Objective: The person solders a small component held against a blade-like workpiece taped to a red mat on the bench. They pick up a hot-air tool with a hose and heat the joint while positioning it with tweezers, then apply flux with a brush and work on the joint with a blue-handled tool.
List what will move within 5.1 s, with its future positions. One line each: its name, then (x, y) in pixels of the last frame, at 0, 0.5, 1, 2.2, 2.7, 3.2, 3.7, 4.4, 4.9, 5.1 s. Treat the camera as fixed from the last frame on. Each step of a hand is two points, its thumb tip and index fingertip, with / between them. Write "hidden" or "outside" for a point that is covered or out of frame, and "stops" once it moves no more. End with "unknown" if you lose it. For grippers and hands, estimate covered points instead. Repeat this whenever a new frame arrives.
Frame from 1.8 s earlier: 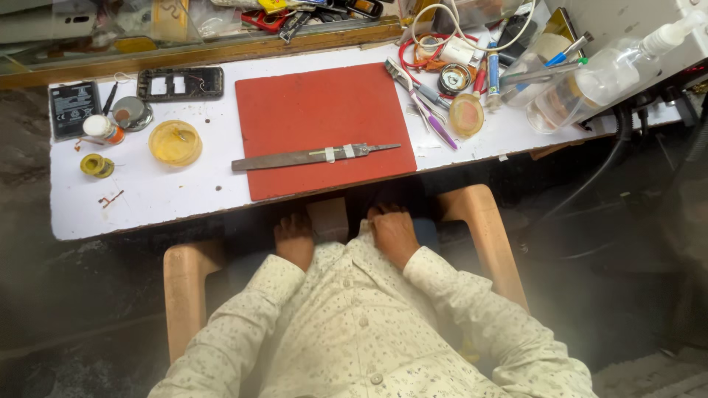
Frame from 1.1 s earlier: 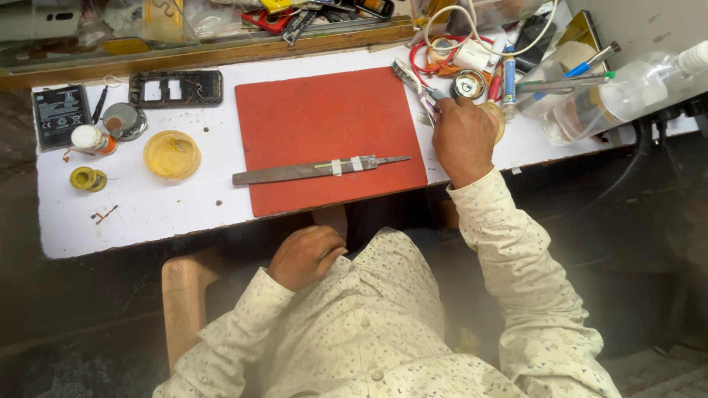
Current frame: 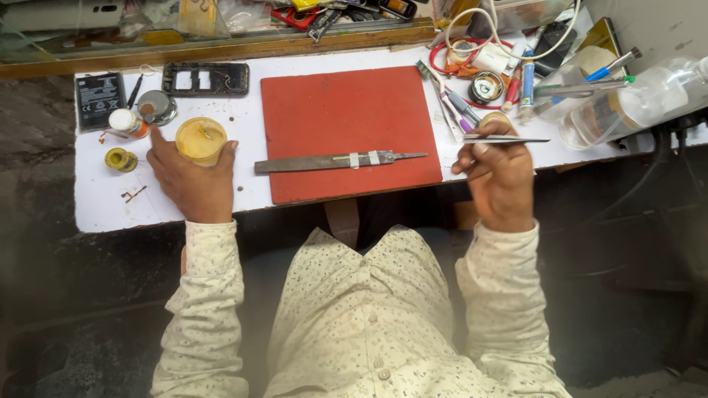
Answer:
curved metal tweezers: (503, 139) (414, 172) (363, 161) (339, 146) (371, 138) (445, 169) (438, 171) stops
open tub of yellow flux: (201, 140) (258, 141) (273, 158) (278, 164) (260, 144) (186, 147) stops
left hand: (236, 147)/(151, 126) (285, 156)/(234, 123) (294, 175)/(252, 121) (294, 185)/(264, 122) (285, 159)/(238, 122) (220, 155)/(158, 140) (328, 174)/(322, 148) (332, 178)/(326, 161) stops
right hand: (479, 148)/(486, 132) (407, 164)/(401, 163) (342, 161)/(342, 154) (323, 154)/(324, 141) (367, 141)/(368, 130) (432, 172)/(438, 160) (425, 172)/(432, 164) (425, 175)/(433, 169) stops

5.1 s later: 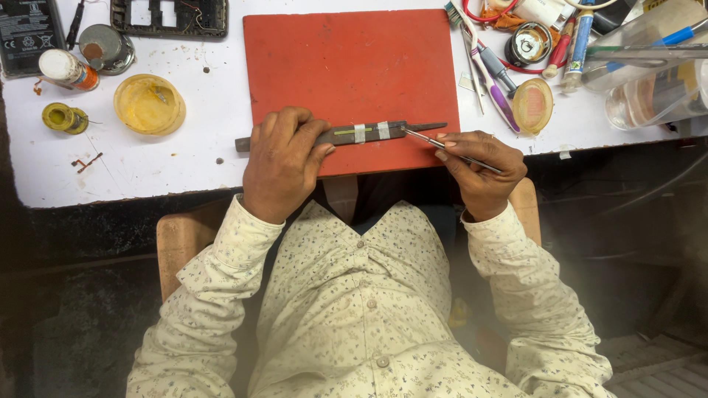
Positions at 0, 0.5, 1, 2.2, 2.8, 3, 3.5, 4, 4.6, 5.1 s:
right hand: (440, 150)/(450, 146) (448, 156)/(455, 148) (443, 159)/(451, 151) (450, 148)/(458, 140) (447, 149)/(456, 141) (446, 150)/(455, 142) (446, 150)/(456, 142) (449, 146)/(455, 139) stops

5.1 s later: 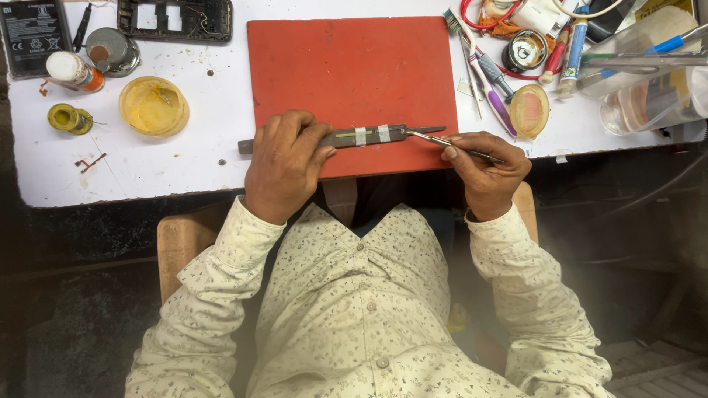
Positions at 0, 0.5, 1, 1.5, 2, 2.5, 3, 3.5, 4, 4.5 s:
right hand: (449, 146)/(456, 139) (449, 147)/(455, 141) (449, 148)/(454, 141) (453, 142)/(461, 137) (453, 135)/(459, 133) (458, 132)/(463, 130) (457, 134)/(462, 132) (456, 133)/(460, 132) (452, 137)/(459, 134) (459, 135)/(466, 133)

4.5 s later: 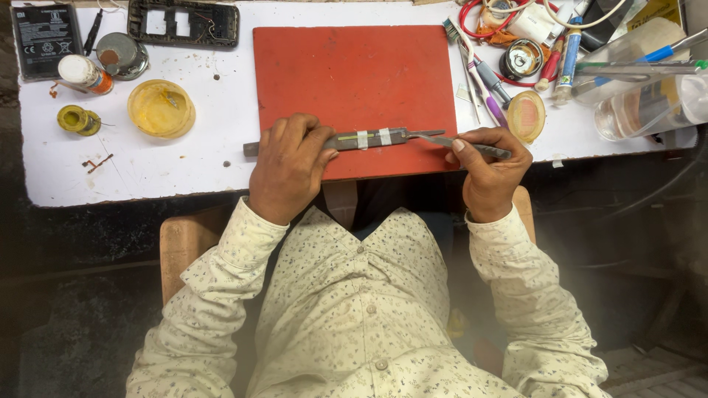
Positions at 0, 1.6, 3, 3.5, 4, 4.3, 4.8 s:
curved metal tweezers: (460, 145) (420, 61) stops
black hot-air gun with hose: hidden hidden hidden (143, 270) outside (45, 213) (302, 190)
left hand: (337, 155)/(331, 134) (322, 151)/(315, 127) (253, 209)/(235, 198) (261, 348)/(201, 307) outside outside/(12, 248) (208, 334)/(277, 192)
right hand: (458, 139)/(465, 138) (588, 78)/(593, 66) unknown

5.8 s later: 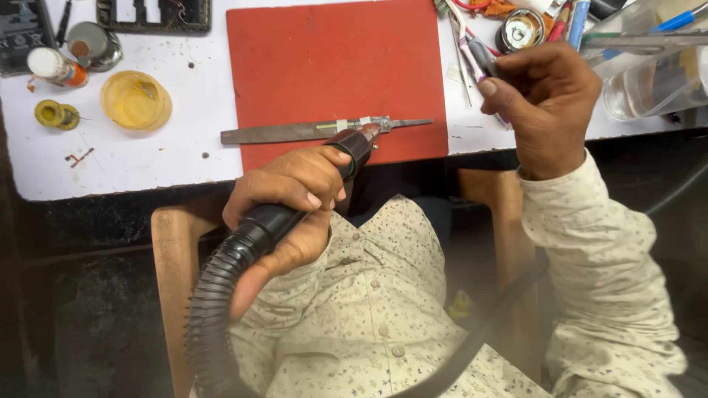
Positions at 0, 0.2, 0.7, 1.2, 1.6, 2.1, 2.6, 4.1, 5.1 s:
curved metal tweezers: (487, 62) (466, 91) (444, 98) stops
black hot-air gun with hose: (304, 188) (311, 194) (311, 198) (310, 200) (314, 199) (314, 194) (313, 195) (316, 192) (318, 190)
left hand: (231, 314)/(303, 199) (250, 318)/(313, 208) (245, 325)/(308, 215) (246, 328)/(308, 218) (247, 330)/(309, 220) (328, 242)/(312, 220) (283, 287)/(310, 220) (348, 246)/(318, 220) (310, 272)/(317, 218)
right hand: (482, 81)/(501, 69) (460, 102)/(473, 84) (442, 103)/(448, 86) (442, 101)/(446, 92) stops

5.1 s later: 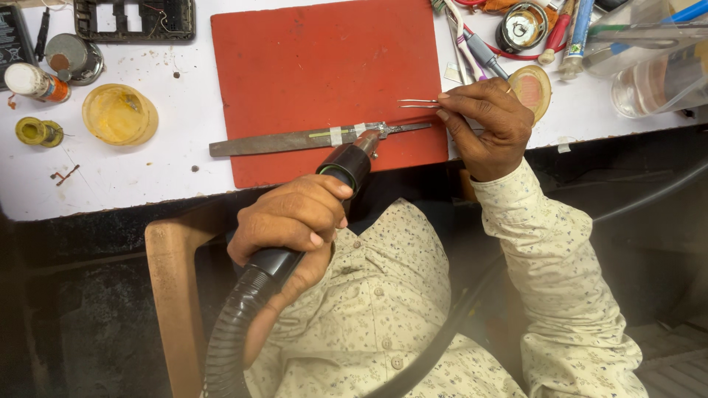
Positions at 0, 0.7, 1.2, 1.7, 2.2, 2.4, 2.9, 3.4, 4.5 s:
left hand: (302, 300)/(309, 237) (329, 272)/(313, 238) (266, 325)/(310, 238) (275, 319)/(308, 235) (286, 308)/(309, 234) (315, 289)/(315, 237) (285, 314)/(313, 238) (289, 307)/(312, 237) (272, 321)/(311, 234)

